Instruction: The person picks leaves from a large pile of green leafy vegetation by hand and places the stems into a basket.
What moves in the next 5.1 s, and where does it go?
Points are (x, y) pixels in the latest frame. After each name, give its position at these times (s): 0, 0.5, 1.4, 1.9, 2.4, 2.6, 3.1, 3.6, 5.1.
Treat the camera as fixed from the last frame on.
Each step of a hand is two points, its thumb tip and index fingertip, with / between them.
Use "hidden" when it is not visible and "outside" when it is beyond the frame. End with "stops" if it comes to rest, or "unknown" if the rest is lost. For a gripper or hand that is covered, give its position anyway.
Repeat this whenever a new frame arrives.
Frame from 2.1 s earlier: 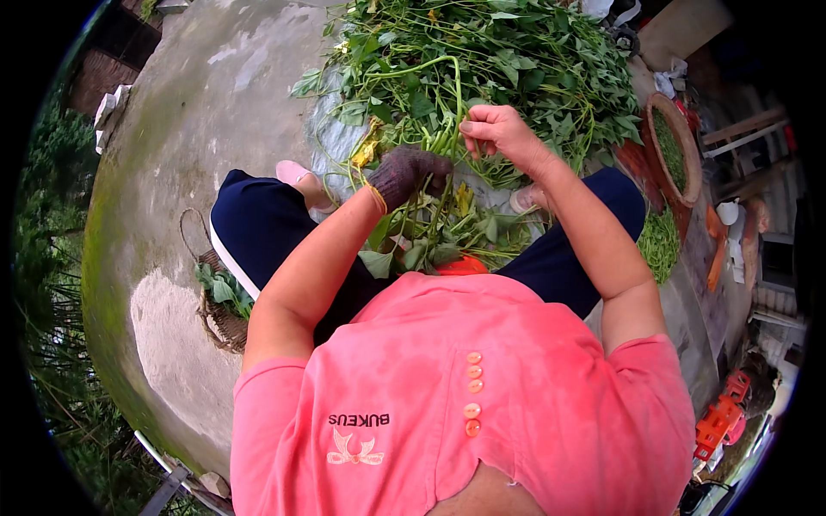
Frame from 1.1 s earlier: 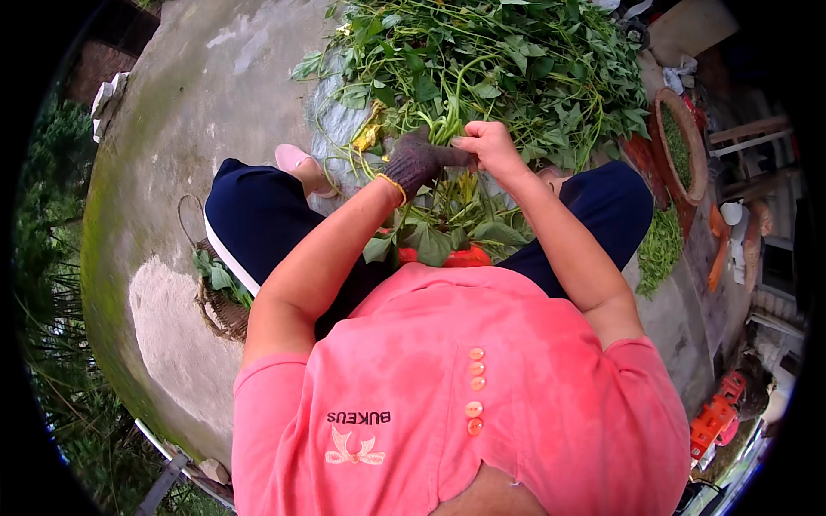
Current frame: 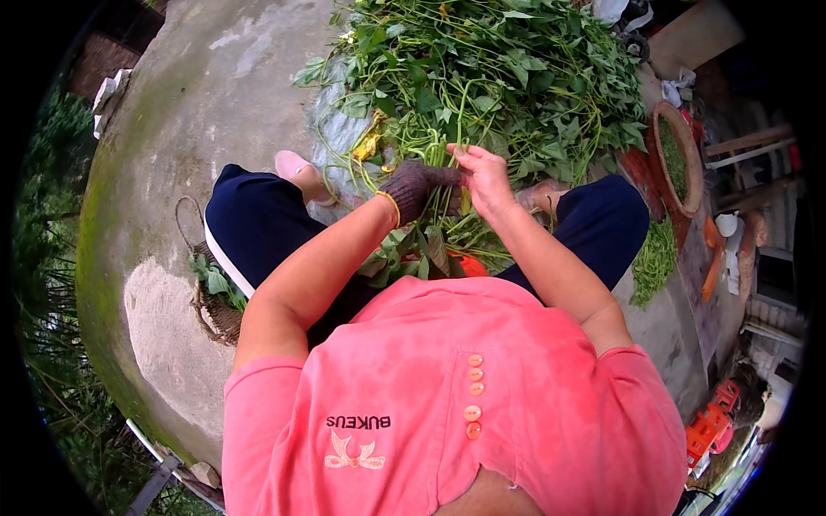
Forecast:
bunch of leafy green stalks: (423, 219) (401, 205) (283, 124) (295, 132) (381, 143) (381, 134) (364, 156) (368, 152) hidden
long green vine: (460, 148) (467, 170) (440, 169) (470, 241) (451, 231) hidden hidden hidden hidden
long leafy green vine: hidden hidden hidden hidden hidden hidden (427, 67) (411, 61) outside
left hand: (459, 174)/(462, 177) (442, 197)/(432, 200) (241, 82)/(251, 74) (257, 79)/(267, 72) (369, 88)/(377, 88) (360, 88)/(368, 91) (372, 103)/(375, 111) (392, 110)/(386, 118) unknown
right hand: (459, 145)/(451, 146) (474, 170)/(477, 167) (458, 98)/(453, 114) (487, 225)/(486, 234) (375, 168)/(387, 134) (371, 160)/(380, 160) (444, 89)/(442, 89) (409, 65)/(420, 69) unknown

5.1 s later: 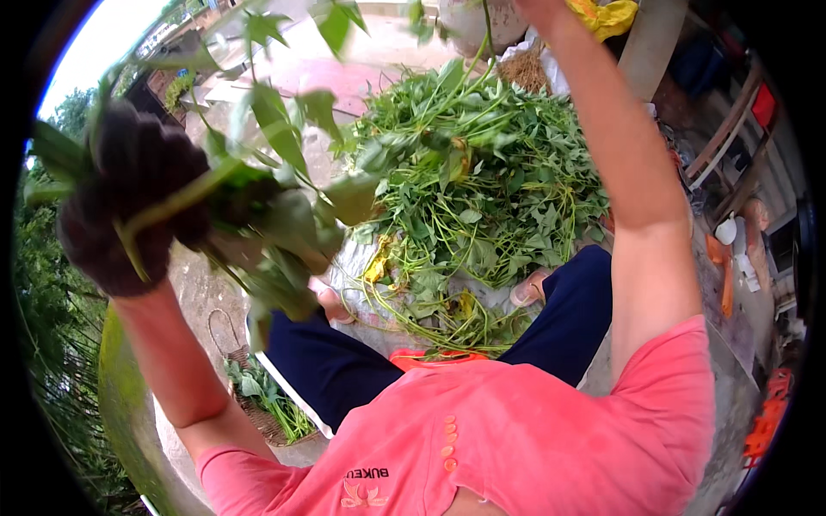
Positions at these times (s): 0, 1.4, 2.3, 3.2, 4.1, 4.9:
bunch of leafy green stalks: (213, 206) (423, 275) (430, 293) (379, 272) (423, 298) (383, 280)
long leafy green vine: (488, 45) (475, 238) (463, 247) (492, 239) (442, 237) (475, 261)
left hand: (97, 172)/(125, 173) (445, 236)/(440, 233) (454, 253)/(449, 253) (382, 228)/(381, 225) (436, 252)/(438, 267) (397, 240)/(395, 244)
right hand: outside (479, 239)/(478, 242) (463, 252)/(458, 251) (501, 241)/(503, 246) (440, 240)/(439, 237) (482, 262)/(478, 268)

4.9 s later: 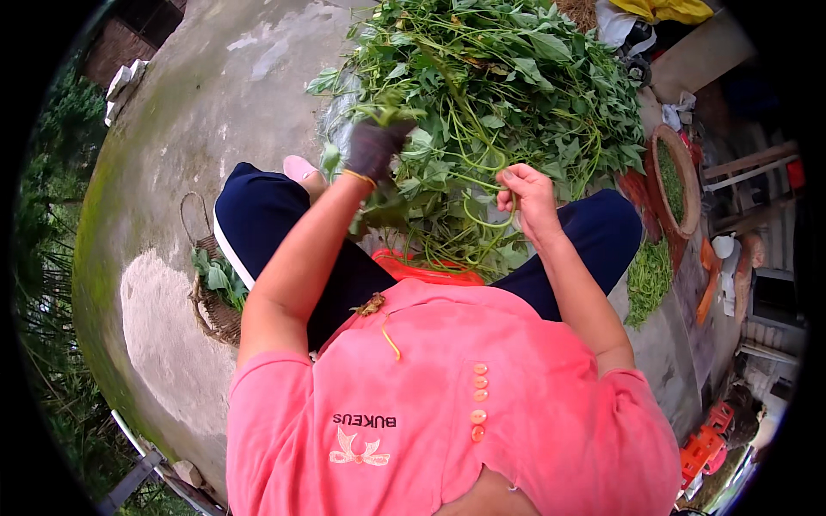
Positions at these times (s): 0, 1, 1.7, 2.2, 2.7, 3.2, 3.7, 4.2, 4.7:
bunch of leafy green stalks: (385, 168) (415, 201) (409, 190) (369, 158) (374, 145) (392, 177) (440, 203) (445, 207) (392, 198)
long leafy green vine: (497, 168) (501, 168) (484, 127) (392, 124) (395, 125) (497, 162) (480, 178) (482, 185) (491, 182)
left hand: (410, 125)/(406, 129) (435, 146)/(436, 154) (432, 155)/(436, 135) (360, 85)/(368, 90) (361, 86)/(375, 90) (419, 133)/(420, 133) (454, 142)/(466, 144) (463, 175)/(466, 174) (409, 148)/(402, 153)
right hand: (507, 170)/(500, 176) (499, 169)/(491, 179) (485, 130)/(481, 122) (403, 313)/(393, 308) (443, 156)/(443, 148) (499, 166)/(486, 171) (485, 181)/(468, 186) (482, 176)/(470, 185) (491, 182)/(485, 193)

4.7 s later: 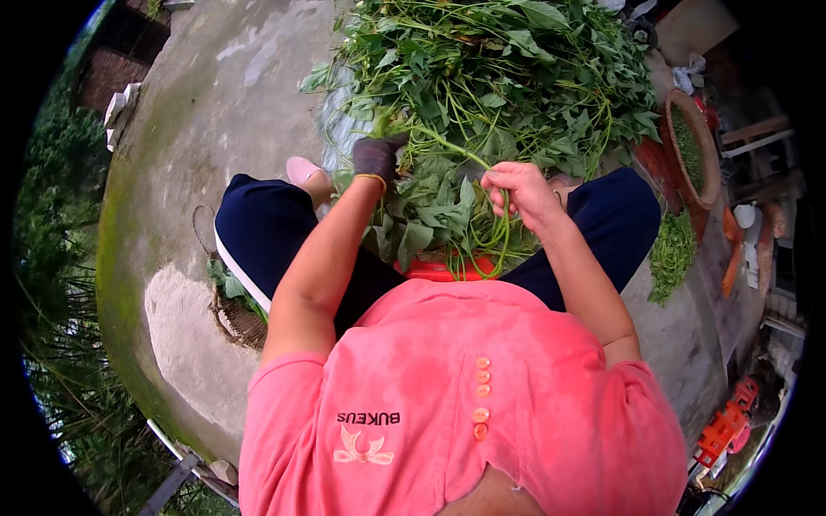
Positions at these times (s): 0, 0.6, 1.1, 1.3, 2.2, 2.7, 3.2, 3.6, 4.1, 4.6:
bunch of leafy green stalks: (394, 193) (452, 206) (446, 206) (433, 202) (429, 206) (453, 210) (451, 212) (428, 205) (450, 212) (430, 202)
long leafy green vine: (490, 170) (473, 187) (479, 189) (478, 190) (489, 170) (477, 171) (473, 185) (477, 181) (493, 170) (490, 178)
left hand: (405, 140)/(400, 146) (464, 156)/(473, 156) (465, 160)/(474, 157) (452, 158)/(456, 162) (444, 169)/(444, 172) (464, 169)/(471, 170) (460, 156)/(463, 162) (436, 166)/(442, 161) (467, 186)/(472, 182) (435, 170)/(430, 168)
right hand: (490, 171)/(485, 183) (461, 194)/(479, 194) (481, 194)/(471, 201) (482, 193)/(475, 202) (495, 171)/(485, 184) (472, 176)/(478, 161) (472, 194)/(476, 185) (476, 196)/(477, 190) (495, 180)/(488, 174) (493, 192)/(490, 190)

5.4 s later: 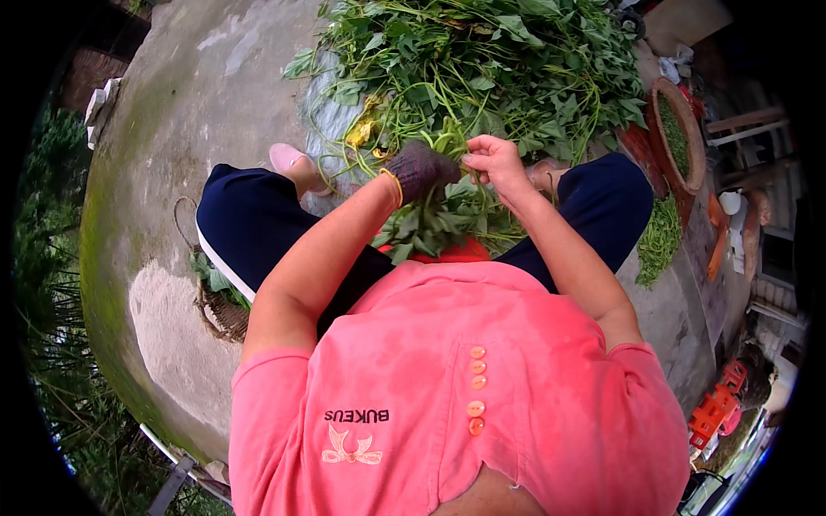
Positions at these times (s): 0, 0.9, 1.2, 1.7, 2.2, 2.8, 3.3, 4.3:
bunch of leafy green stalks: (430, 200) (368, 168) (444, 206) (441, 204) (430, 203) (404, 194) (425, 190) (190, 216)
long leafy green vine: (465, 155) (498, 163) (480, 145) (478, 154) hidden hidden hidden hidden
left hand: (453, 180)/(452, 180) (406, 150)/(400, 145) (457, 193)/(465, 184) (445, 168)/(457, 172) (451, 177)/(456, 177) (419, 182)/(423, 180) (451, 178)/(444, 179) (154, 242)/(157, 239)
right hand: (466, 152)/(463, 146) (492, 155)/(486, 127) (484, 136)/(473, 128) (487, 152)/(489, 140) (480, 149)/(472, 127) (469, 166)/(463, 161) (501, 133)/(503, 134) (518, 239)/(519, 237)

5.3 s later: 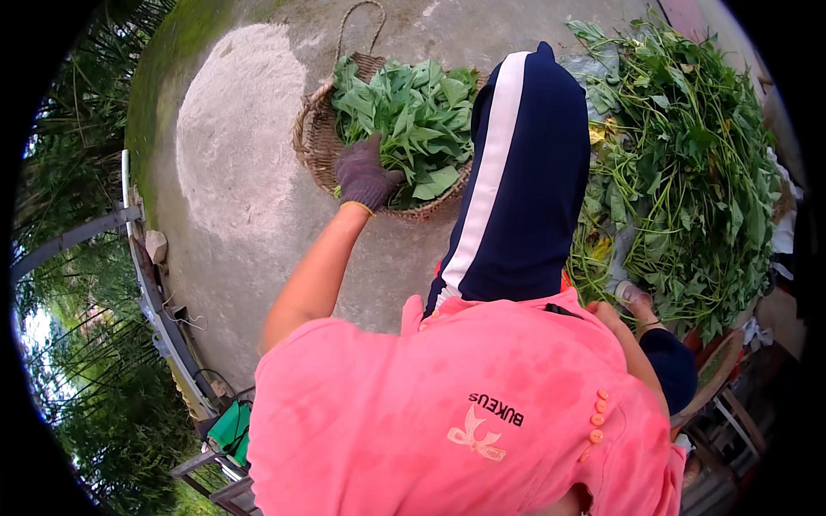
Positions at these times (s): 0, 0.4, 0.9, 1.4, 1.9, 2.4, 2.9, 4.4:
bunch of leafy green stalks: (394, 129) (403, 120) (353, 117) hidden hidden hidden hidden hidden
leafy green vine: hidden hidden hidden hidden (713, 181) (713, 181) (717, 151) (753, 167)
left hand: (401, 171)/(378, 140) (408, 167)/(397, 159) (399, 176)/(387, 178) outside (659, 176)/(653, 170) (661, 192)/(651, 180) (657, 188)/(646, 174) (665, 201)/(659, 184)
right hand: (589, 320)/(585, 315) (597, 317)/(591, 310) (589, 274)/(593, 255) (629, 215)/(631, 208) (643, 190)/(659, 191) (683, 181)/(687, 172) (708, 141)/(705, 140) (746, 169)/(748, 166)

